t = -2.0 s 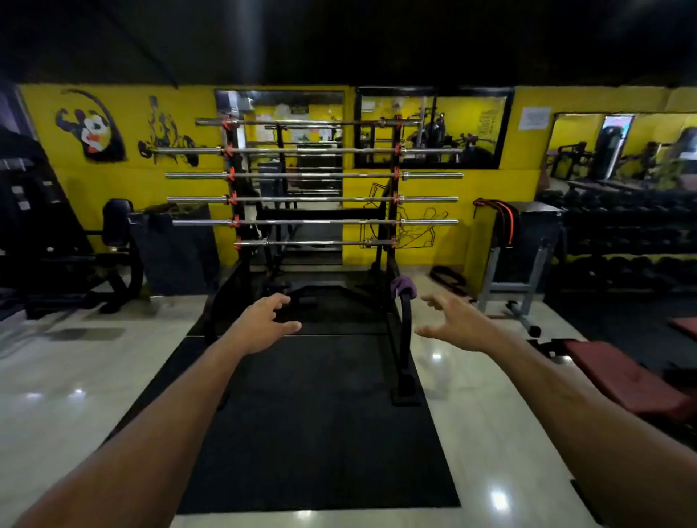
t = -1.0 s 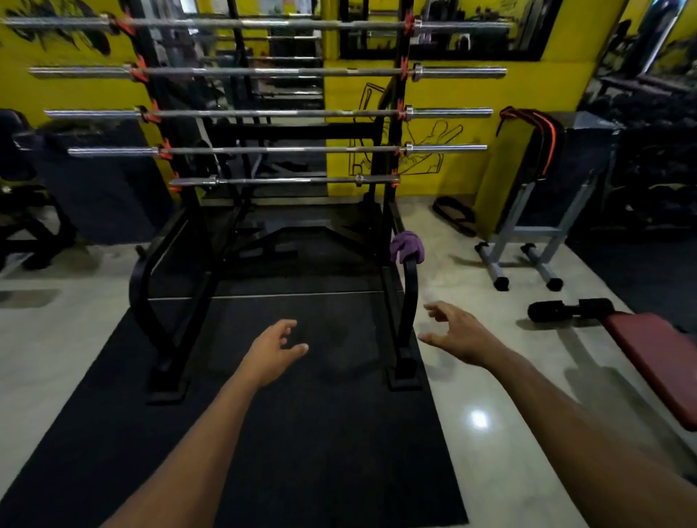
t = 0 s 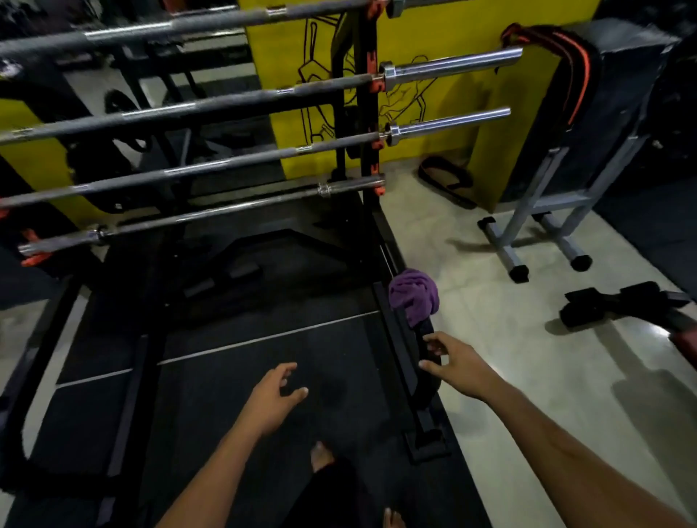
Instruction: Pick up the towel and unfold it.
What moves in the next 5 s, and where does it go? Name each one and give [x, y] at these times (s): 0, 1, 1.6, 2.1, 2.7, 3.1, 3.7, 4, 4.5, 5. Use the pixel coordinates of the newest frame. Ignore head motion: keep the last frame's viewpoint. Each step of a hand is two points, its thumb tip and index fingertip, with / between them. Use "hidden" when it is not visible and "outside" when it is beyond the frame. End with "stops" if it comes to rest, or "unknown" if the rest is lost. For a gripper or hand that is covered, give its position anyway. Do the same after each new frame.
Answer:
purple towel: [414, 295] [414, 288] [409, 309] [399, 201] [369, 167] [356, 155] [366, 112] [367, 93] [362, 80] [353, 70]
left hand: [306, 393]/[297, 367] [361, 253]/[366, 243] [383, 255]/[393, 233] [379, 187]/[398, 173] [361, 140]/[369, 132] [353, 125]/[367, 114] [357, 86]/[365, 72] [366, 69]/[373, 50] [349, 53]/[348, 54] [341, 22]/[336, 21]
right hand: [420, 366]/[423, 343] [415, 277]/[423, 282] [413, 278]/[420, 279] [400, 175]/[406, 182] [384, 135]/[379, 130] [363, 114]/[360, 107] [366, 45]/[355, 49] [374, 17]/[367, 17] [384, 19]/[381, 14] [376, 24]/[381, 22]

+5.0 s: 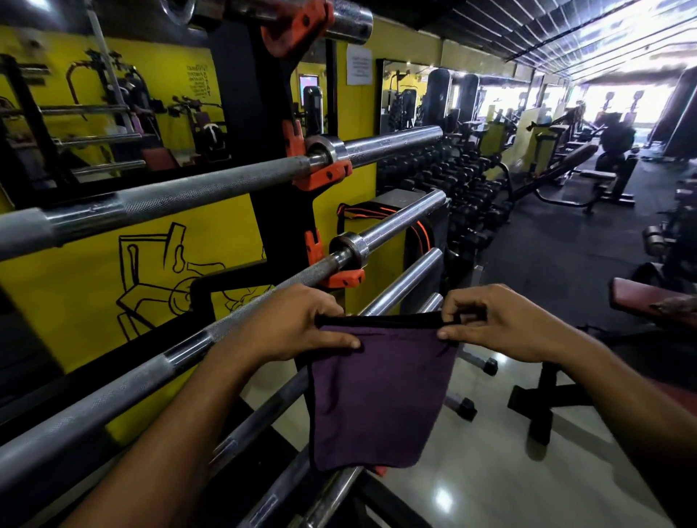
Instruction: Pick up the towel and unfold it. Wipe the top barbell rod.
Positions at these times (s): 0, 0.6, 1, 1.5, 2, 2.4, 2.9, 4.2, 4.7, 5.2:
purple towel: [380, 390] [397, 383] [398, 380] [411, 505] [430, 492] [432, 409] [428, 387] [431, 406] [410, 356] [430, 192]
left hand: [362, 344]/[347, 341] [348, 328]/[339, 320] [337, 305]/[329, 295] [365, 392]/[361, 379] [390, 488]/[379, 417] [373, 380]/[385, 361] [373, 356]/[383, 347] [391, 379]/[376, 339] [430, 292]/[431, 287] [432, 107]/[443, 100]
right hand: [438, 337]/[450, 335] [463, 324]/[466, 318] [467, 320]/[469, 317] [442, 488]/[419, 469] [465, 486]/[455, 448] [477, 398]/[475, 375] [500, 364]/[496, 361] [443, 334]/[437, 339] [448, 323]/[467, 305] [454, 165]/[459, 141]

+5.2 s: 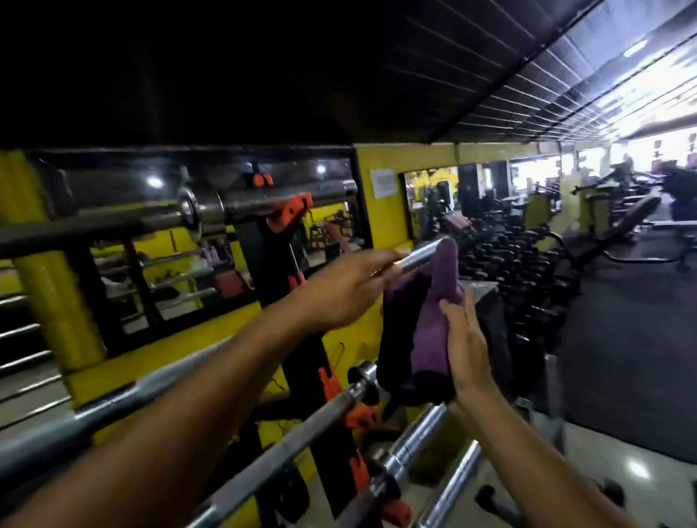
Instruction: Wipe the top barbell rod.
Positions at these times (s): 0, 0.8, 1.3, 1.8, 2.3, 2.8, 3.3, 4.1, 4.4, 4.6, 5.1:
purple towel: [420, 327] [332, 195] [338, 193] [333, 191] [308, 197] [263, 213] [258, 197] [261, 221] [306, 288] [310, 309] [350, 302]
left hand: [393, 264]/[407, 251] [241, 196]/[254, 163] [240, 192]/[248, 163] [240, 194]/[239, 160] [234, 199]/[246, 162] [141, 236]/[167, 193] [140, 238]/[168, 192] [140, 231]/[166, 191] [247, 262]/[246, 174] [292, 260]/[303, 216] [357, 243]/[336, 248]
right hand: [438, 298]/[439, 275] [313, 163]/[312, 175] [307, 164]/[313, 181] [306, 171]/[312, 178] [299, 170]/[305, 178] [213, 172]/[221, 175] [237, 168]/[247, 165] [250, 223]/[264, 216] [270, 254]/[272, 252] [293, 251]/[276, 249] [394, 260]/[392, 265]

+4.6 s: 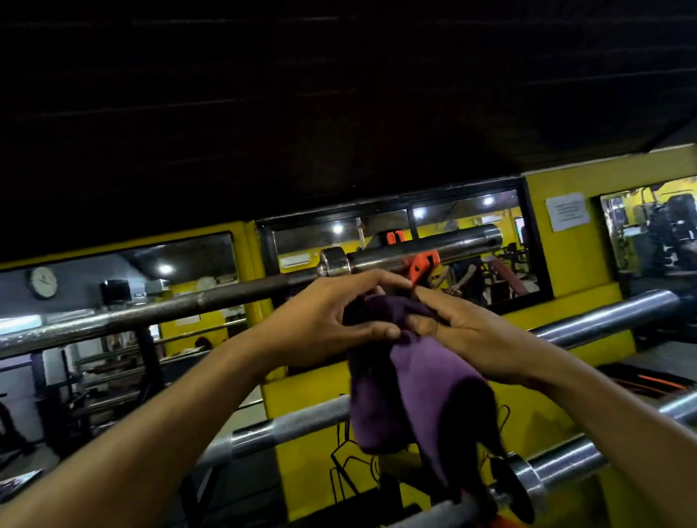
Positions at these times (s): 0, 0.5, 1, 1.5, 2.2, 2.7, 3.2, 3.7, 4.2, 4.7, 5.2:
purple towel: [419, 386] [473, 385] [545, 400] [528, 311] [472, 252] [466, 295] [459, 296] [426, 341] [369, 318] [360, 325] [311, 265]
left hand: [399, 330]/[415, 282] [482, 313]/[460, 314] [579, 421]/[575, 387] [339, 278]/[363, 241] [338, 279]/[358, 237] [337, 278]/[361, 236] [339, 274]/[357, 234] [270, 290]/[307, 250] [250, 298]/[284, 259] [244, 299]/[282, 258] [247, 293]/[272, 265]
right hand: [405, 318]/[389, 314] [526, 346]/[523, 351] [561, 368]/[512, 364] [575, 295]/[535, 279] [491, 229]/[467, 239] [468, 274]/[457, 280] [441, 290]/[430, 300] [419, 296]/[403, 308] [386, 285]/[373, 291] [368, 287]/[355, 302] [298, 250]/[313, 239]

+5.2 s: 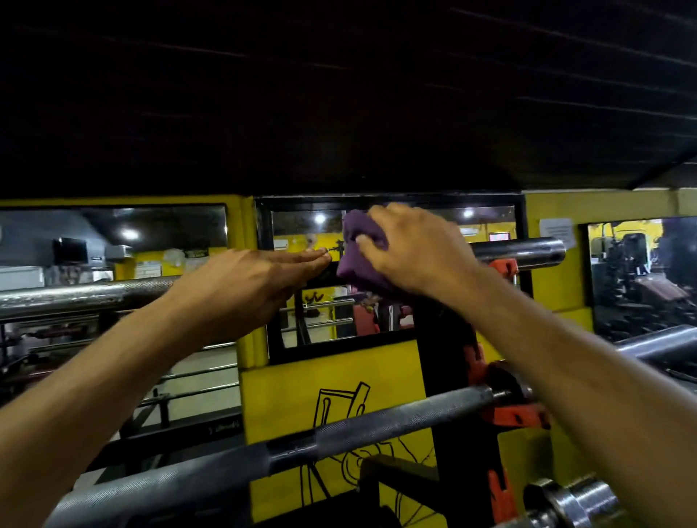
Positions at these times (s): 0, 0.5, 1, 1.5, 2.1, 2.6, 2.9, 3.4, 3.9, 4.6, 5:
purple towel: [370, 256] [376, 251] [395, 266] [376, 277] [352, 291] [402, 392] [391, 384] [389, 342] [325, 293] [224, 296] [233, 292]
left hand: [305, 279]/[336, 249] [304, 280]/[337, 246] [282, 289]/[321, 251] [289, 284]/[322, 251] [285, 288]/[321, 250] [292, 279]/[326, 243] [291, 281]/[323, 249] [143, 292]/[191, 244] outside/[35, 273] outside/[2, 283] outside/[11, 275]
right hand: [361, 236]/[373, 226] [362, 233]/[378, 232] [389, 295]/[407, 261] unknown

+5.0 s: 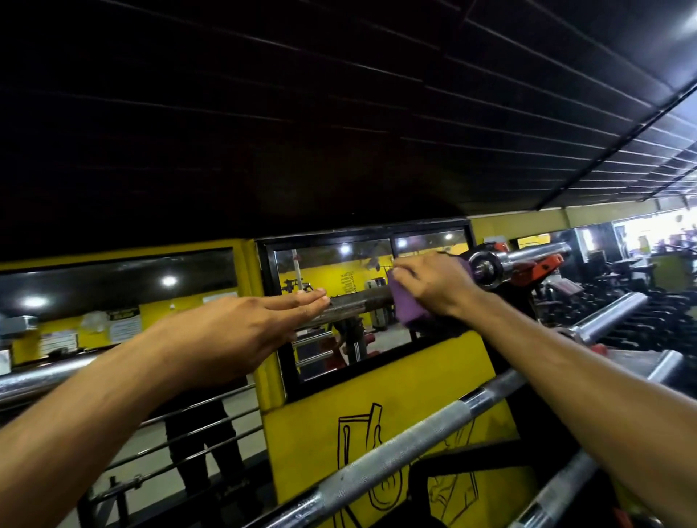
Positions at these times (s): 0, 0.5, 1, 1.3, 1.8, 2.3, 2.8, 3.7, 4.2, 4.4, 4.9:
purple towel: [416, 295] [452, 292] [380, 313] [434, 301] [444, 317] [415, 299] [437, 288] [392, 347] [381, 360] [399, 345] [413, 388]
left hand: [298, 330]/[338, 288] [296, 329]/[336, 285] [299, 335]/[339, 289] [298, 333]/[338, 285] [296, 332]/[335, 284] [293, 329]/[337, 284] [292, 325]/[335, 283] [294, 337]/[331, 288] [290, 339]/[332, 288] [290, 343]/[331, 289] [306, 342]/[325, 293]
right hand: [393, 266]/[390, 276] [437, 257]/[444, 272] [358, 296]/[367, 282] [425, 283]/[426, 270] [476, 297]/[457, 292] [450, 274]/[423, 278] [472, 262]/[448, 265] [412, 292]/[391, 308] [385, 304]/[383, 283] [417, 294]/[409, 278] [392, 345]/[381, 303]

